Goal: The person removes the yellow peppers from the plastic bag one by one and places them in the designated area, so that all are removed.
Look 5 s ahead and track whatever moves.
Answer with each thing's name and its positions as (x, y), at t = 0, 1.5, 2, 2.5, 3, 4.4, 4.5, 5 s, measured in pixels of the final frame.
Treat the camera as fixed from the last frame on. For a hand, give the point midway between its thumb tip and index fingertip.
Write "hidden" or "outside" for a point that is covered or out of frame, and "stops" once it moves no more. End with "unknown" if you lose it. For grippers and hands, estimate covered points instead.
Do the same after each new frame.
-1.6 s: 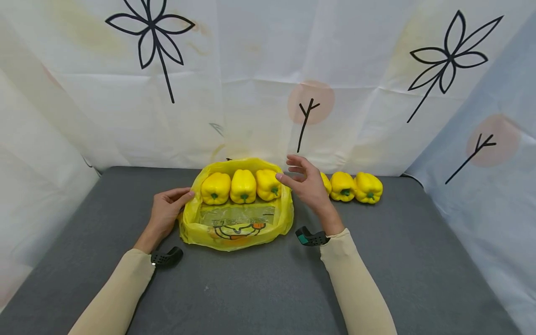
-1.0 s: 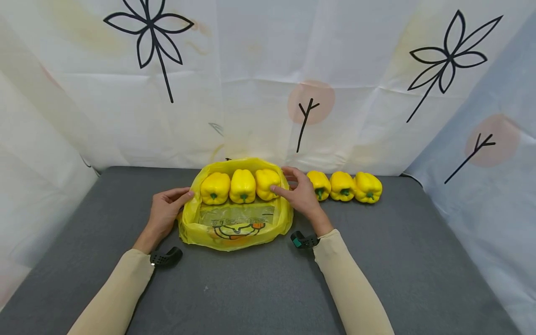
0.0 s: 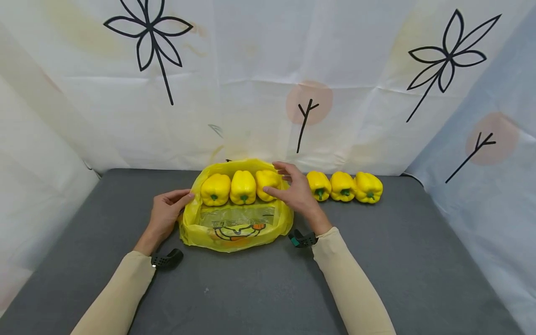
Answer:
yellow bell pepper: (268, 185) (268, 184) (269, 185) (270, 181) (279, 174) (319, 199) (322, 201) (329, 211)
right hand: (267, 176) (262, 180) (262, 183) (264, 178) (274, 171) (314, 196) (316, 198) (324, 210)

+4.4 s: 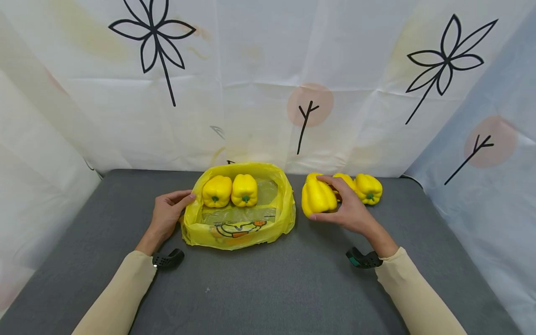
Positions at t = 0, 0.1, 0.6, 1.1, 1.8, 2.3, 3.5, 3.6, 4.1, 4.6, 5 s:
yellow bell pepper: (319, 199) (322, 202) (329, 212) (326, 216) stops
right hand: (314, 196) (316, 198) (324, 210) (321, 213) (319, 212) (321, 210) (296, 181) (292, 180) (271, 172) (255, 169) (248, 170)

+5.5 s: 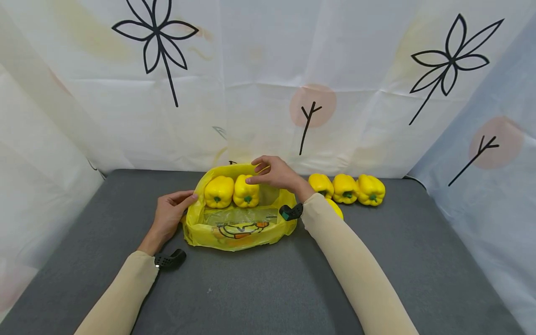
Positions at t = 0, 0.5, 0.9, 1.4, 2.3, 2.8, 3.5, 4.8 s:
yellow bell pepper: (246, 191) (246, 191) (246, 191) (247, 192) (245, 193) (246, 194) (250, 186) (283, 187)
right hand: (247, 173) (246, 175) (246, 177) (244, 183) (242, 190) (241, 191) (245, 183) (279, 185)

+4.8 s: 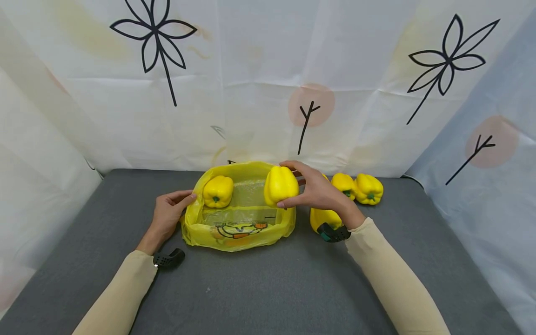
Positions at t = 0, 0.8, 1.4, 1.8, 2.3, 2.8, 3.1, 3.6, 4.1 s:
yellow bell pepper: (281, 186) (311, 191) (335, 192) (349, 194) (362, 199) (366, 205) (365, 209) (364, 214) (359, 218)
right hand: (278, 184) (309, 188) (334, 190) (348, 191) (362, 195) (368, 200) (367, 204) (364, 209) (359, 213)

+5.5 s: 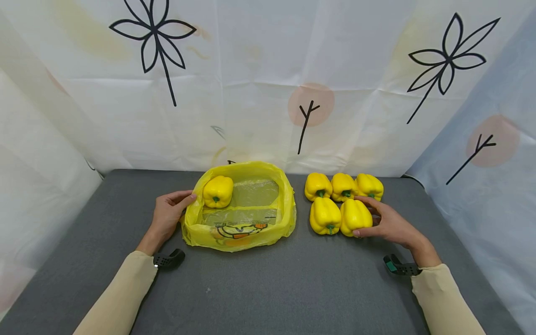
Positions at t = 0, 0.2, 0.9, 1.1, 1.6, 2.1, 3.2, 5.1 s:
right hand: (355, 214) (354, 214) (355, 212) (355, 212) (358, 209) (361, 204) (347, 188) (290, 161)

